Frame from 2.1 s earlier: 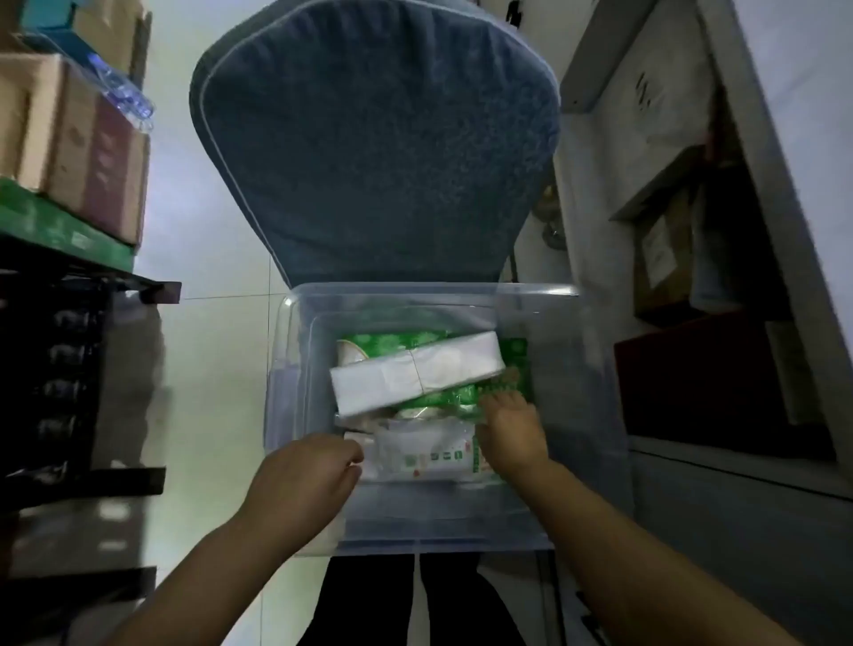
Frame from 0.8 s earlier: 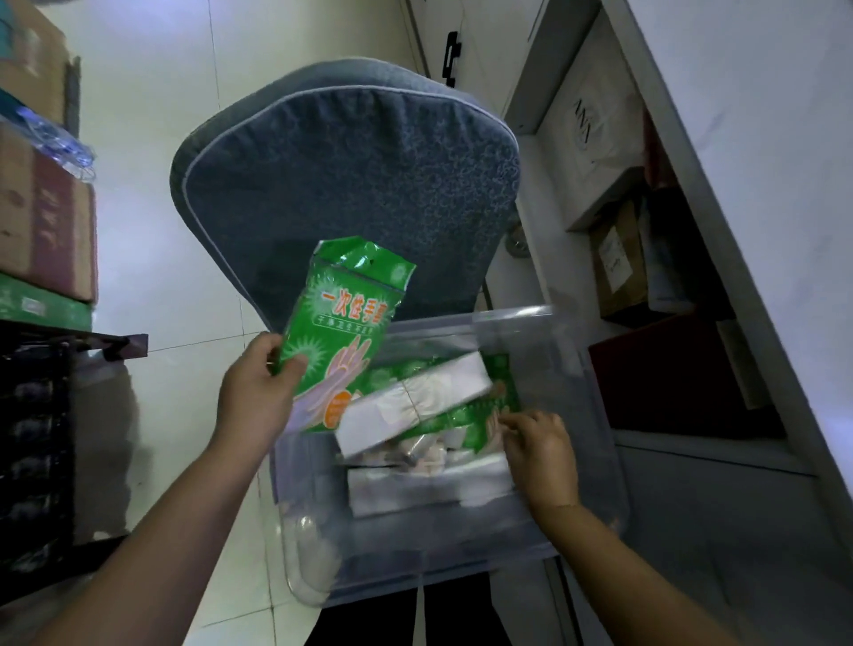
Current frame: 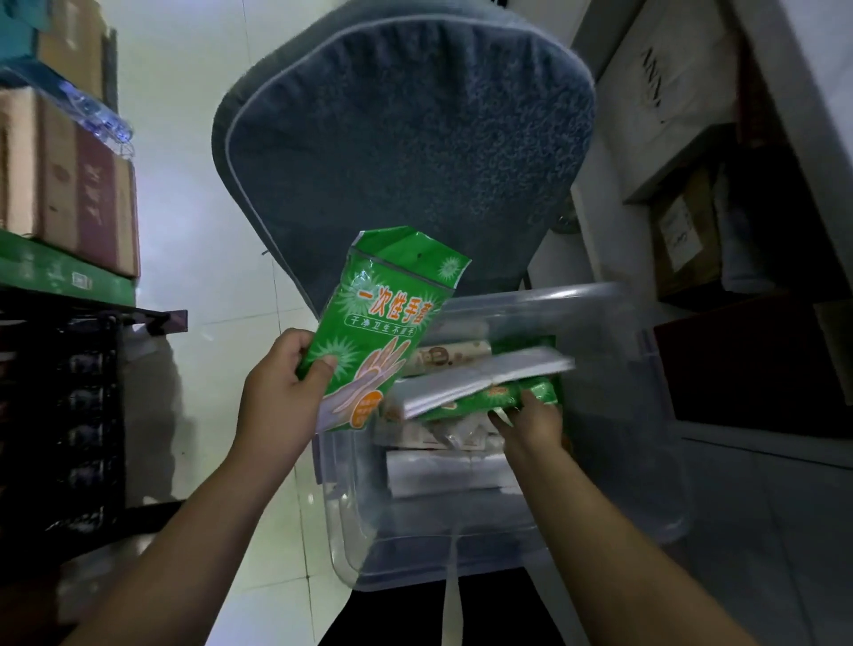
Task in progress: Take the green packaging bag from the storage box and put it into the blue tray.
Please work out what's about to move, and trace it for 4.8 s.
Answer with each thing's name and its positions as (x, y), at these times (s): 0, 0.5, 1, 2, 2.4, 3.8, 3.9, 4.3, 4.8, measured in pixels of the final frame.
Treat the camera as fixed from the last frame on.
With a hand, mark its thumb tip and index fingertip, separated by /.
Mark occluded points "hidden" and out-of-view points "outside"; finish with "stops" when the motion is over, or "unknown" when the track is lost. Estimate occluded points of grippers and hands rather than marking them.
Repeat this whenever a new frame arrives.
green disposable glove packet: (384, 326) (498, 312) outside hidden hidden hidden hidden hidden hidden
green disposable glove packet: (486, 396) outside hidden hidden hidden hidden hidden hidden hidden
white rubber-banded bag bundle: (480, 380) (552, 412) hidden hidden hidden hidden hidden hidden hidden
left hand: (327, 359)/(328, 357) (429, 326)/(434, 307) outside unknown
right hand: (514, 393)/(517, 379) outside outside unknown

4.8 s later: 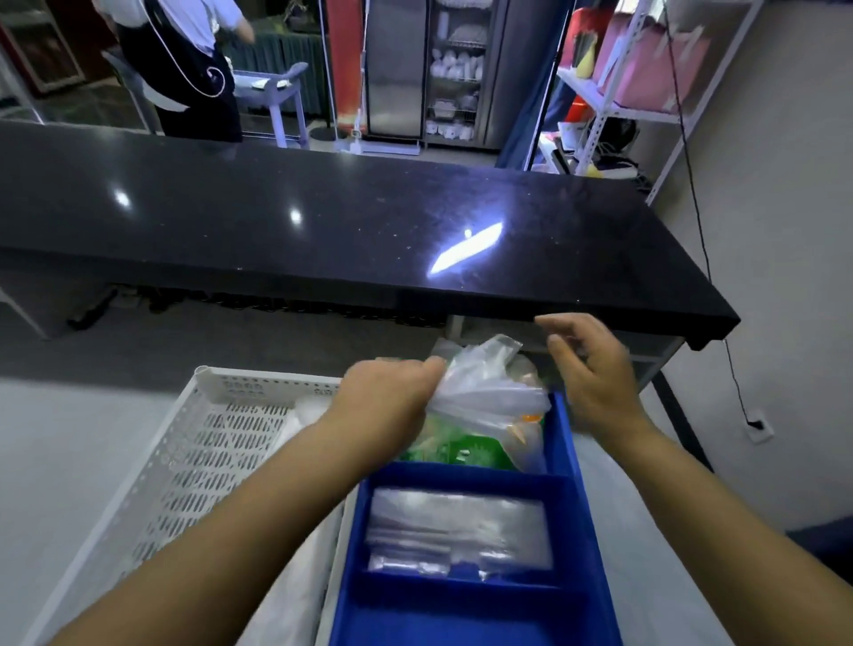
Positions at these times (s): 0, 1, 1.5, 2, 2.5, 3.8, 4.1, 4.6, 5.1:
green disposable glove packet: (469, 446) (469, 446) (469, 446) (469, 446) (469, 446) (469, 446) (469, 446) (452, 397) (456, 396)
bunch of clear plastic gloves: (473, 389) (477, 419) (455, 400) (465, 429) (458, 449) (454, 447) (456, 444) (495, 450) (494, 453)
left hand: (414, 397)/(426, 379) (407, 437)/(427, 423) (386, 389)/(399, 374) (439, 415)/(447, 398) (433, 447)/(443, 420) (382, 451)/(394, 458) (425, 456)/(434, 419) (454, 468)/(470, 444) (456, 439)/(464, 432)
right hand: (550, 335)/(536, 318) (489, 444)/(489, 366) (511, 411)/(513, 415) (489, 433)/(484, 424) (496, 458)/(491, 446) (495, 471)/(493, 467) (486, 460)/(495, 460) (477, 394)/(484, 362) (482, 386)/(483, 374)

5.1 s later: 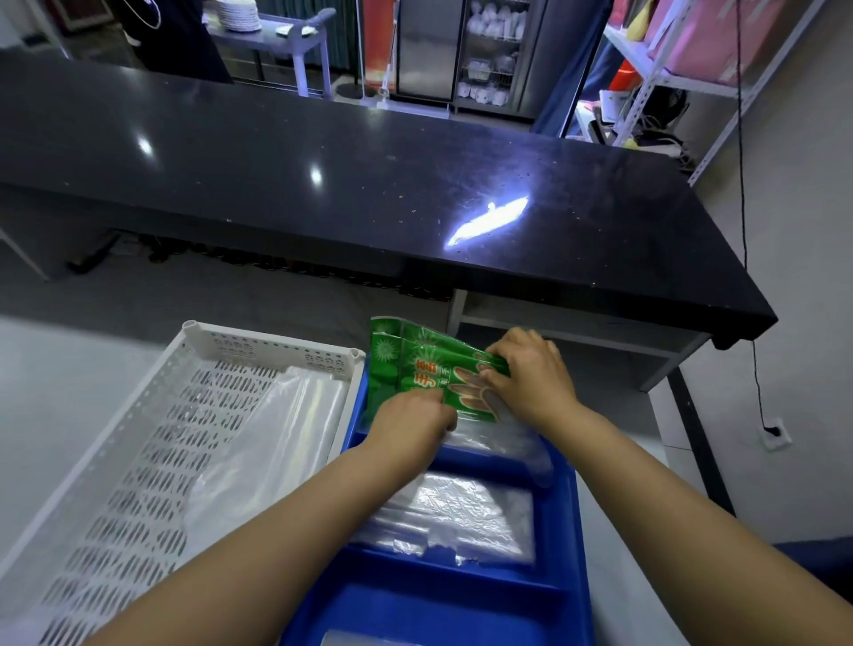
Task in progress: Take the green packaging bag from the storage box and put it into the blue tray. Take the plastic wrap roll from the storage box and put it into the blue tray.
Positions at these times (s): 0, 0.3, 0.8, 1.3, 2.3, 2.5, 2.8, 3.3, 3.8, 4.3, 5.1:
green disposable glove packet: (446, 377) (445, 378) (460, 366) stops
bunch of clear plastic gloves: (482, 441) (480, 439) (455, 433) hidden hidden hidden hidden hidden hidden hidden (462, 429)
left hand: (445, 422)/(455, 415) (440, 432)/(443, 436) (421, 449)/(413, 440) (263, 458)/(272, 443) outside outside outside outside outside outside outside
right hand: (479, 369)/(482, 356) (473, 375)/(474, 365) (477, 460)/(490, 463) (387, 423)/(400, 433) outside outside outside outside outside outside outside

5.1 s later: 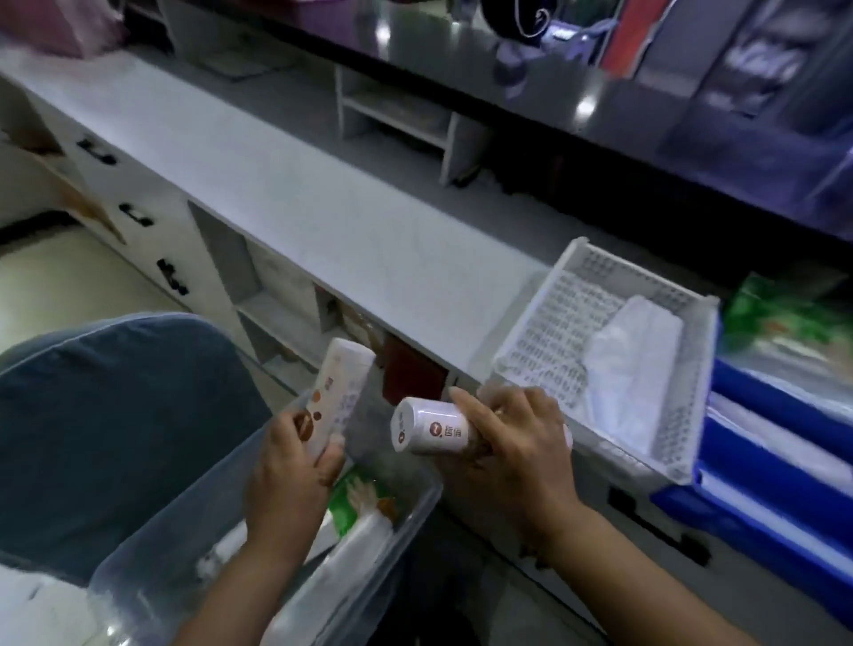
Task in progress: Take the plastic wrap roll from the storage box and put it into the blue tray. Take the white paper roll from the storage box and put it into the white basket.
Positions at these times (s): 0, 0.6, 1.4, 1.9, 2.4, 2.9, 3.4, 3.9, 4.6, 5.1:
labeled plastic wrap roll: (460, 429) outside outside outside outside outside outside outside outside hidden
labeled plastic wrap roll: (331, 400) (650, 335) outside outside outside outside outside outside outside hidden
plain translucent plastic roll: (780, 530) (780, 530) (780, 530) (809, 546) (811, 540) outside (818, 340) outside outside outside
left hand: (335, 436)/(306, 416) (653, 372)/(623, 335) (844, 422)/(824, 369) (758, 496)/(739, 466) (752, 501)/(739, 473) (785, 387)/(852, 359) (741, 322)/(760, 279) (821, 408)/(842, 369) (744, 403)/(748, 399) (575, 433)/(570, 428)
right hand: (451, 447)/(459, 391) (785, 487)/(776, 423) outside outside outside outside outside outside outside (692, 448)/(684, 414)

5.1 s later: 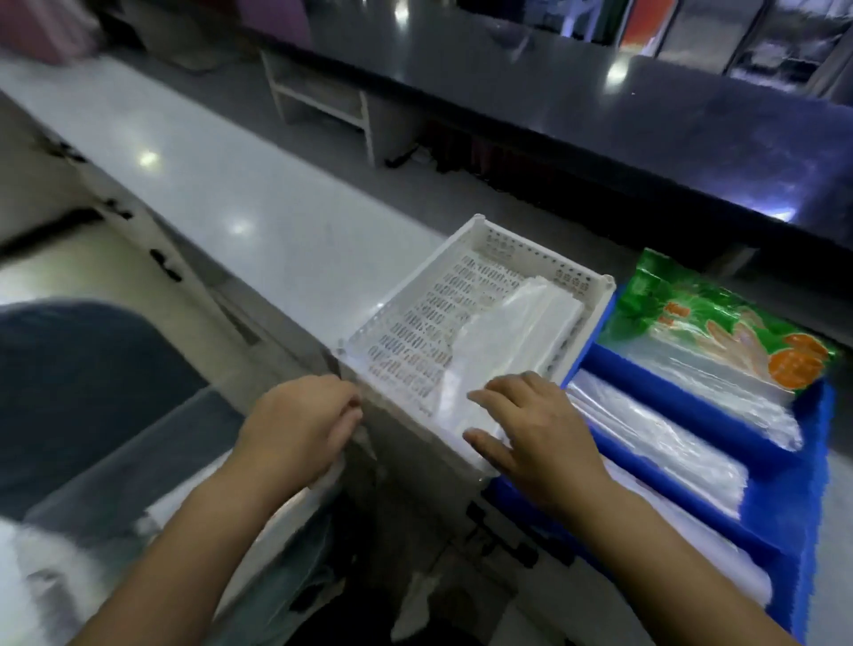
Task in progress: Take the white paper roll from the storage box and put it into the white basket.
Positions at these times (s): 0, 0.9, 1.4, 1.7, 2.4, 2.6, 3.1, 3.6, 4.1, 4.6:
white rubber-banded bag bundle: hidden (246, 551) (246, 551) (240, 552) (202, 541) (194, 519) (63, 546) (39, 542) (0, 401) (224, 296)
white rubber-banded bag bundle: hidden (219, 473) (219, 473) (219, 473) (219, 473) (219, 473) (216, 473) (200, 467) (210, 377) (442, 331)
left hand: (353, 417)/(351, 412) outside (64, 616)/(68, 595) (89, 612)/(95, 596) (168, 567)/(168, 551) (163, 540)/(162, 537) (42, 563)/(32, 571) (19, 562)/(2, 575) (18, 425)/(3, 436) (264, 335)/(246, 338)
right hand: (470, 435)/(477, 400) (183, 484)/(195, 476) (212, 527)/(210, 523) (232, 538)/(233, 530) (207, 535)/(209, 532) (203, 510)/(205, 498) (208, 468)/(200, 450) (190, 469)/(200, 459) (171, 372)/(177, 374) (415, 313)/(422, 310)

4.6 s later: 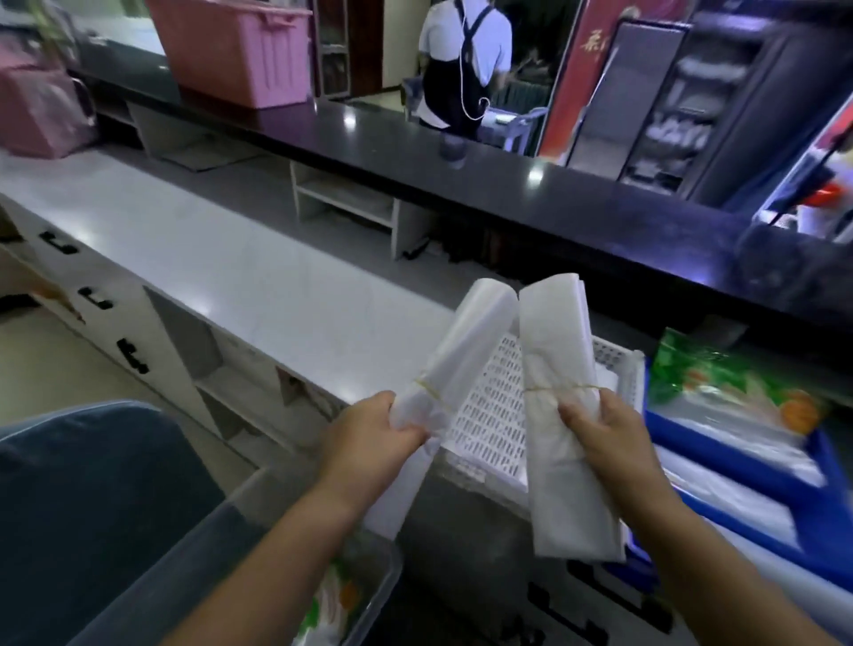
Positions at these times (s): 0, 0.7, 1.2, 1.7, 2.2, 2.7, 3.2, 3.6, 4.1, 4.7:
white rubber-banded bag bundle: (429, 394) (550, 371) (553, 354) (564, 346) stops
white rubber-banded bag bundle: (566, 410) (652, 391) (635, 383) (597, 379) (502, 284) (517, 331) (558, 409) (553, 385) stops
loose stack of white plastic bags: (558, 449) (558, 449) (558, 449) (558, 449) (569, 446) (579, 449) (595, 449) (581, 442) (582, 443) (588, 441)
left hand: (428, 427)/(405, 431) (514, 390)/(507, 369) (541, 395)/(539, 354) (564, 344)/(566, 340) (473, 281)/(465, 288) (508, 314)/(505, 316) (550, 398)/(547, 403) (543, 410)/(546, 394) (573, 431)/(557, 416) (572, 440)/(578, 414)
right hand: (561, 397)/(561, 393) (653, 376)/(650, 374) (636, 365)/(633, 364) (592, 349)/(586, 360) (579, 403)/(542, 382) (574, 415)/(555, 402) (619, 426)/(612, 423) (604, 419)/(566, 380) (577, 410)/(556, 386) (593, 380)/(571, 380)

